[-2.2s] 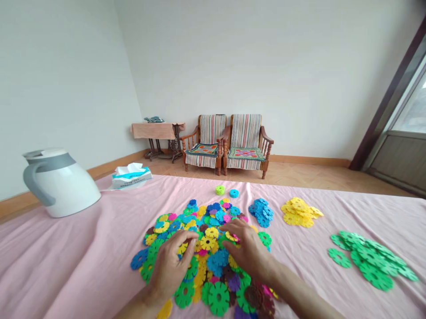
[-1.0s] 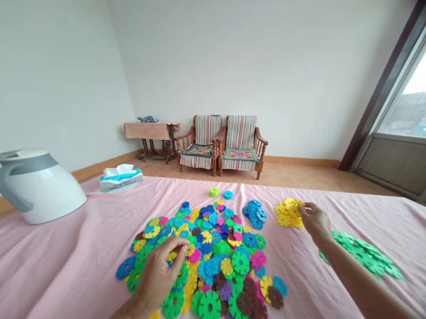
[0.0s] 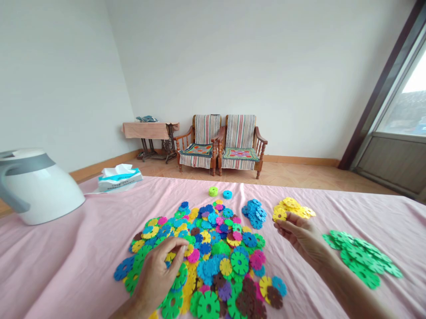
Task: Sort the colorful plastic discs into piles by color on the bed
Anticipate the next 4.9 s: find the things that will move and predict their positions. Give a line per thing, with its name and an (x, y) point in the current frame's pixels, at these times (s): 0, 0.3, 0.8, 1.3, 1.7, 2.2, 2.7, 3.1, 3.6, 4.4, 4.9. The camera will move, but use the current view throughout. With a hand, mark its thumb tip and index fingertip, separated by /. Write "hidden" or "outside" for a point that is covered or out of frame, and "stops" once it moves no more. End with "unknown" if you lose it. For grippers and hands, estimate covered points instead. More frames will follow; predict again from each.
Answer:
yellow plastic disc: (280, 214) (277, 216) (277, 221) (306, 207) (306, 210) stops
yellow plastic disc: (206, 237) (206, 237) (206, 237) (206, 237) (206, 237) (206, 237) (211, 242) (215, 246) (288, 205) hidden hidden
left hand: (186, 246)/(189, 246) (186, 247)/(190, 247) (187, 247)/(190, 249) (186, 247)/(189, 249) (187, 246)/(190, 248) (185, 247)/(189, 248) (183, 247)/(188, 248) (182, 246)/(186, 247) (184, 247)/(187, 249) (173, 237)/(176, 235) (152, 223)/(154, 222)
right hand: (276, 219)/(278, 219) (275, 220)/(272, 217) (279, 219)/(279, 224) (311, 205)/(311, 209) (313, 207)/(313, 210) (261, 222)/(257, 221) (209, 247)/(192, 236) (215, 255)/(207, 238) (285, 212)/(283, 214) (238, 236)/(231, 231) outside/(128, 300)

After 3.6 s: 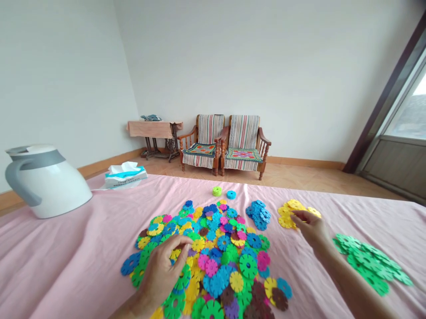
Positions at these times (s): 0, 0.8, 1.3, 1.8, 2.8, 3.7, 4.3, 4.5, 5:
yellow plastic disc: hidden hidden hidden hidden (228, 233) (228, 233) (228, 233) (229, 234) (265, 217)
left hand: (190, 244)/(193, 247) (179, 234)/(182, 233) (158, 219)/(160, 219) (172, 239)/(173, 226) (218, 250)/(224, 245) (201, 234)/(202, 239) (194, 232)/(197, 232) (192, 233)/(197, 228) (193, 235)/(199, 231)
right hand: (290, 214)/(288, 216) (243, 236)/(236, 230) outside/(136, 294) (201, 298)/(194, 278) (238, 258)/(231, 243) (307, 209)/(307, 212) (258, 222)/(254, 222) (231, 238)/(223, 229) (267, 215)/(266, 214)

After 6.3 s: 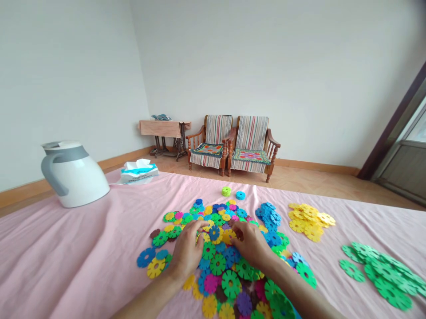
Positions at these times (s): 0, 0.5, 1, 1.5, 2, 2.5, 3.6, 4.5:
yellow plastic disc: (229, 237) (312, 216) hidden hidden hidden hidden hidden hidden
yellow plastic disc: hidden (242, 237) (242, 237) (240, 235) (241, 237) (284, 217) hidden hidden
left hand: (200, 235)/(209, 225) (200, 230)/(206, 222) (199, 229)/(205, 221) stops
right hand: (236, 238)/(234, 239) (307, 213)/(306, 215) (297, 216)/(291, 216) (239, 241)/(239, 232) (240, 242)/(239, 240) (286, 217)/(286, 218) (244, 231)/(240, 232) (221, 243)/(216, 233)

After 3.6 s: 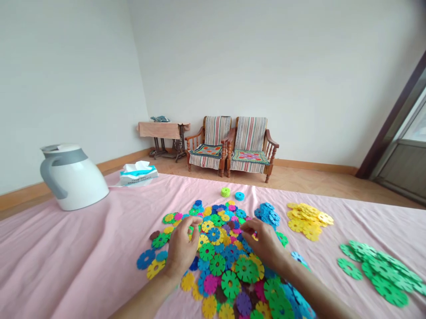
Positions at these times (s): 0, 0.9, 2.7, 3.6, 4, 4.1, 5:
yellow plastic disc: hidden hidden (206, 227) (280, 219) (318, 224) hidden hidden
left hand: (196, 226)/(202, 221) (196, 229)/(203, 223) (184, 216)/(187, 213) (189, 221)/(192, 217) stops
right hand: (244, 232)/(240, 233) (220, 244)/(215, 233) (197, 253)/(197, 244) (283, 215)/(284, 220) (317, 221)/(313, 220) (308, 220)/(304, 218) (211, 234)/(208, 237)

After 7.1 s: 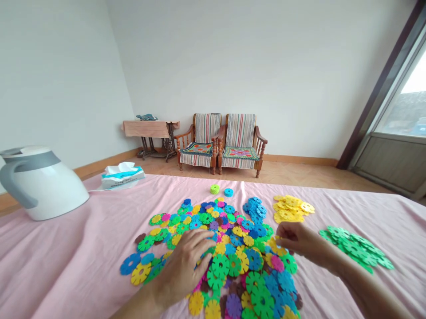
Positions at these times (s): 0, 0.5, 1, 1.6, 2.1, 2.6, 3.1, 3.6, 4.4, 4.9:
yellow plastic disc: (277, 245) (295, 217) hidden hidden hidden hidden hidden hidden hidden hidden
yellow plastic disc: (242, 260) (242, 260) (241, 261) (277, 220) (281, 226) (287, 233) (287, 233) (287, 231) (305, 214) (307, 217)
left hand: (211, 257)/(221, 249) (229, 296)/(235, 262) (214, 264)/(220, 254) (222, 283)/(222, 253) (228, 297)/(233, 270) (228, 303)/(235, 273) (228, 301)/(236, 273) (222, 288)/(233, 268) (222, 284)/(234, 266) (223, 289)/(234, 269)
right hand: (278, 241)/(283, 242) (293, 217)/(292, 216) (243, 272)/(237, 266) (281, 220)/(280, 220) (278, 229)/(276, 231) (257, 261)/(246, 259) (254, 268)/(249, 261) (286, 232)/(290, 231) (304, 217)/(303, 218) (306, 222)/(306, 215)

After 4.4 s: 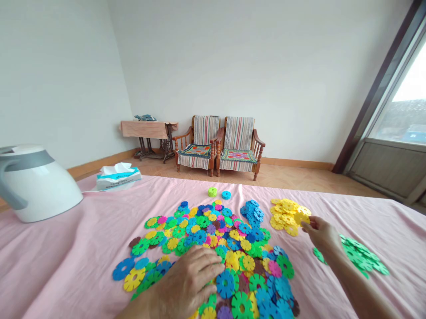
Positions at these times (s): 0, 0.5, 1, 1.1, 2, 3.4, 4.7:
yellow plastic disc: (248, 263) (248, 263) (247, 262) (247, 263) (271, 226) hidden hidden
yellow plastic disc: hidden hidden hidden hidden hidden (256, 279) (296, 218)
left hand: (218, 290)/(230, 271) (219, 295)/(230, 275) (219, 278)/(217, 279) (214, 270)/(216, 273) (219, 284)/(224, 281) (226, 292)/(233, 278) (211, 265)/(222, 259)
right hand: (300, 220)/(300, 221) (303, 225)/(302, 218) (245, 272)/(235, 260) (243, 273)/(236, 259) (271, 222)/(276, 226) (266, 283)/(253, 271) (302, 225)/(300, 221)

